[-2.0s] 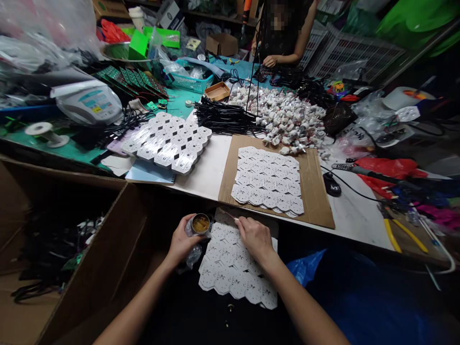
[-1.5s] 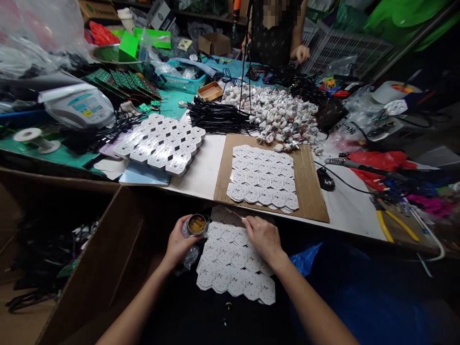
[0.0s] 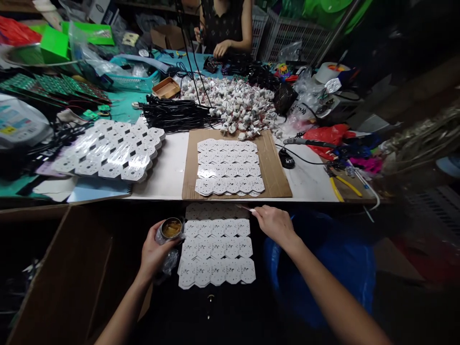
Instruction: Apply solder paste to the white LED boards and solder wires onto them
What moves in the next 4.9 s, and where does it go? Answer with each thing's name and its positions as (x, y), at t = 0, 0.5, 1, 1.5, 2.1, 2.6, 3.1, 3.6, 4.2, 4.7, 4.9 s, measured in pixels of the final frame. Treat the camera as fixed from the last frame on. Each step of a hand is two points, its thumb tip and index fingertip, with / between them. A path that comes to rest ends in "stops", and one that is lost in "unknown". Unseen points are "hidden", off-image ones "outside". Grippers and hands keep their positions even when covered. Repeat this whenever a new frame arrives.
pink toothbrush: (251, 210) (251, 233) (239, 234) (218, 229) (200, 227) (199, 263) (225, 248) (241, 247) (257, 257) (251, 266) (242, 276)
right hand: (255, 212)/(257, 215) (260, 232)/(260, 235) (244, 230)/(244, 232) (225, 228)/(227, 229) (206, 227)/(211, 229) (209, 255)/(213, 256) (231, 248)/(231, 249) (250, 248)/(248, 248) (268, 256)/(262, 257) (261, 266)/(256, 268) (253, 272)/(252, 276)

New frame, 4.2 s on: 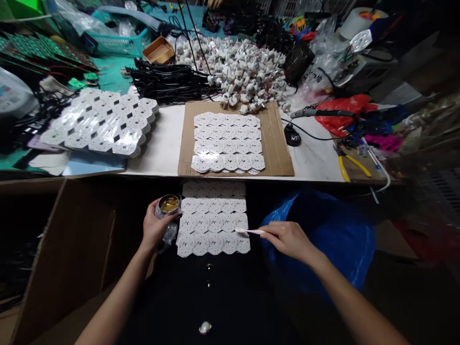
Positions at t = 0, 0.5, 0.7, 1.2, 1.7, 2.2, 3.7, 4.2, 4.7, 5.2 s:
pink toothbrush: (252, 232) (245, 239) (237, 247) (220, 248) (198, 240) (251, 211) hidden (265, 138) (190, 209) (188, 206)
white LED board panel: (213, 218) (213, 218) (213, 218) (213, 218) (213, 218) (214, 222) hidden (226, 139) stops
right hand: (263, 231)/(258, 232) (255, 240)/(251, 241) (247, 244)/(246, 248) (228, 244)/(228, 246) (207, 242)/(210, 243) (240, 223)/(250, 224) unknown

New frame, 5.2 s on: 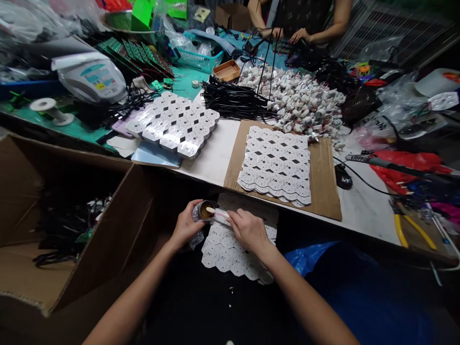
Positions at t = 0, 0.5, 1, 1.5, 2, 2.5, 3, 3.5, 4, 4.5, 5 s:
pink toothbrush: (221, 216) (235, 205) (246, 207) (258, 210) (270, 213) (280, 216) (281, 238) (267, 234) (253, 232) (237, 222) (222, 239)
right hand: (230, 217)/(229, 213) (238, 206)/(242, 211) (250, 208)/(253, 212) (263, 212)/(263, 214) (274, 215)/(274, 218) (285, 219)/(284, 222) (291, 240)/(285, 240) (275, 234)/(272, 235) (260, 229)/(260, 232) (244, 220)/(243, 222) (233, 239)/(236, 243)

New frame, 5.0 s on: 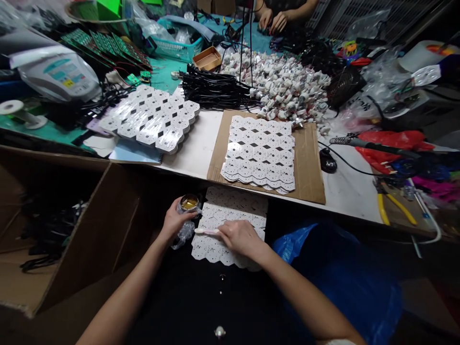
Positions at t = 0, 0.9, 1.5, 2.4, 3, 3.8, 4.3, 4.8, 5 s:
small tin of solder paste with plastic wrap: (189, 204) (198, 204) (198, 202) (197, 203) (195, 203) (196, 197) stops
pink toothbrush: (210, 232) (251, 226) (275, 228) (250, 243) (224, 239) (277, 229) (280, 217) (269, 212) (268, 211)
white LED board panel: (231, 227) (235, 222) (235, 220) (234, 219) (233, 218) (231, 223) (232, 220) (225, 219) (224, 219)
left hand: (197, 211)/(187, 198) (207, 204)/(195, 192) (208, 201)/(196, 192) (207, 202)/(195, 192) (207, 203)/(195, 191) (205, 195)/(198, 189) (208, 195)/(198, 187) (205, 193)/(196, 187) (204, 195)/(195, 187)
right hand: (220, 231)/(224, 234) (258, 227)/(254, 228) (282, 229)/(276, 230) (256, 242)/(255, 246) (233, 237)/(236, 242) (276, 215)/(271, 214) (269, 213)/(268, 212) (261, 219)/(255, 216) (261, 221)/(255, 218)

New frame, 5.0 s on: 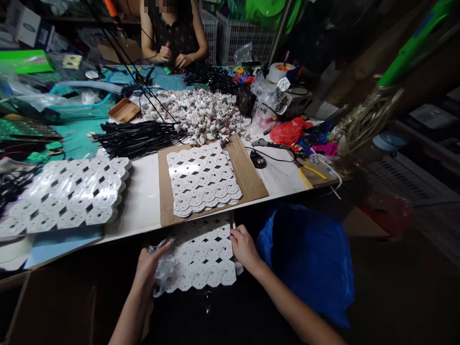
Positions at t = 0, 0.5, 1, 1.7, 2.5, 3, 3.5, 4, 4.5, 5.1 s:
small tin of solder paste with plastic wrap: (161, 250) (165, 250) (163, 249) (162, 254) (177, 261) stops
pink toothbrush: (234, 225) (241, 226) (236, 230) (223, 245) (205, 264) stops
white LED board panel: (201, 254) (205, 253) (203, 254) (217, 259) (212, 205) (201, 179) (197, 197) (186, 199) (182, 168) (182, 172)
stack of white LED board panels: (203, 183) (203, 183) (203, 183) (203, 183) (203, 183) (203, 186) (196, 204) (185, 205) (183, 169) (182, 171)
left hand: (170, 242)/(160, 237) (174, 244)/(161, 239) (173, 245)/(159, 240) (175, 253)/(161, 242) (166, 231)/(164, 223) (176, 180)/(168, 179) (174, 196)/(164, 190) (162, 190)/(156, 192) (155, 180)/(147, 172) (152, 172)/(143, 161)
right hand: (232, 236)/(227, 237) (234, 236)/(233, 238) (223, 242)/(232, 242) (242, 244)/(241, 243) (240, 188)/(238, 188) (223, 169)/(227, 173) (216, 192)/(221, 190) (210, 187)/(213, 182) (213, 164)/(217, 150) (215, 151)/(222, 137)

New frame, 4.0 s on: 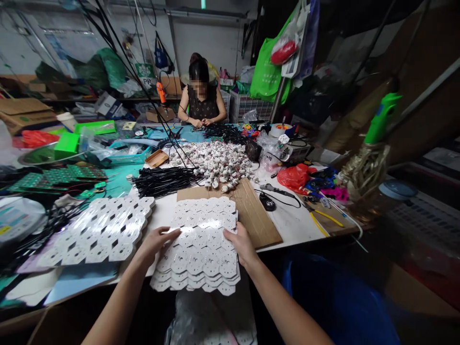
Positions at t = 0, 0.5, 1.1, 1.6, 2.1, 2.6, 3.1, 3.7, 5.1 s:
white LED board panel: (200, 239) (201, 209) (203, 214) (202, 215) (206, 216) (204, 220) hidden hidden (214, 231)
stack of white LED board panels: (198, 245) (201, 210) (202, 213) (202, 214) (206, 216) (204, 218) (214, 240) (214, 242) (214, 231)
left hand: (180, 228)/(173, 229) (177, 219)/(171, 211) (178, 213)/(171, 202) (182, 203)/(176, 196) (190, 199)/(190, 189) (187, 203)/(188, 203) (198, 268)/(209, 259) (198, 283)/(205, 286) (198, 206)/(200, 202)
right hand: (223, 228)/(226, 222) (227, 206)/(231, 194) (229, 196)/(235, 184) (213, 197)/(212, 186) (213, 192)/(213, 182) (220, 196)/(219, 196) (235, 258)/(225, 256) (239, 275)/(230, 274) (220, 201)/(218, 198)

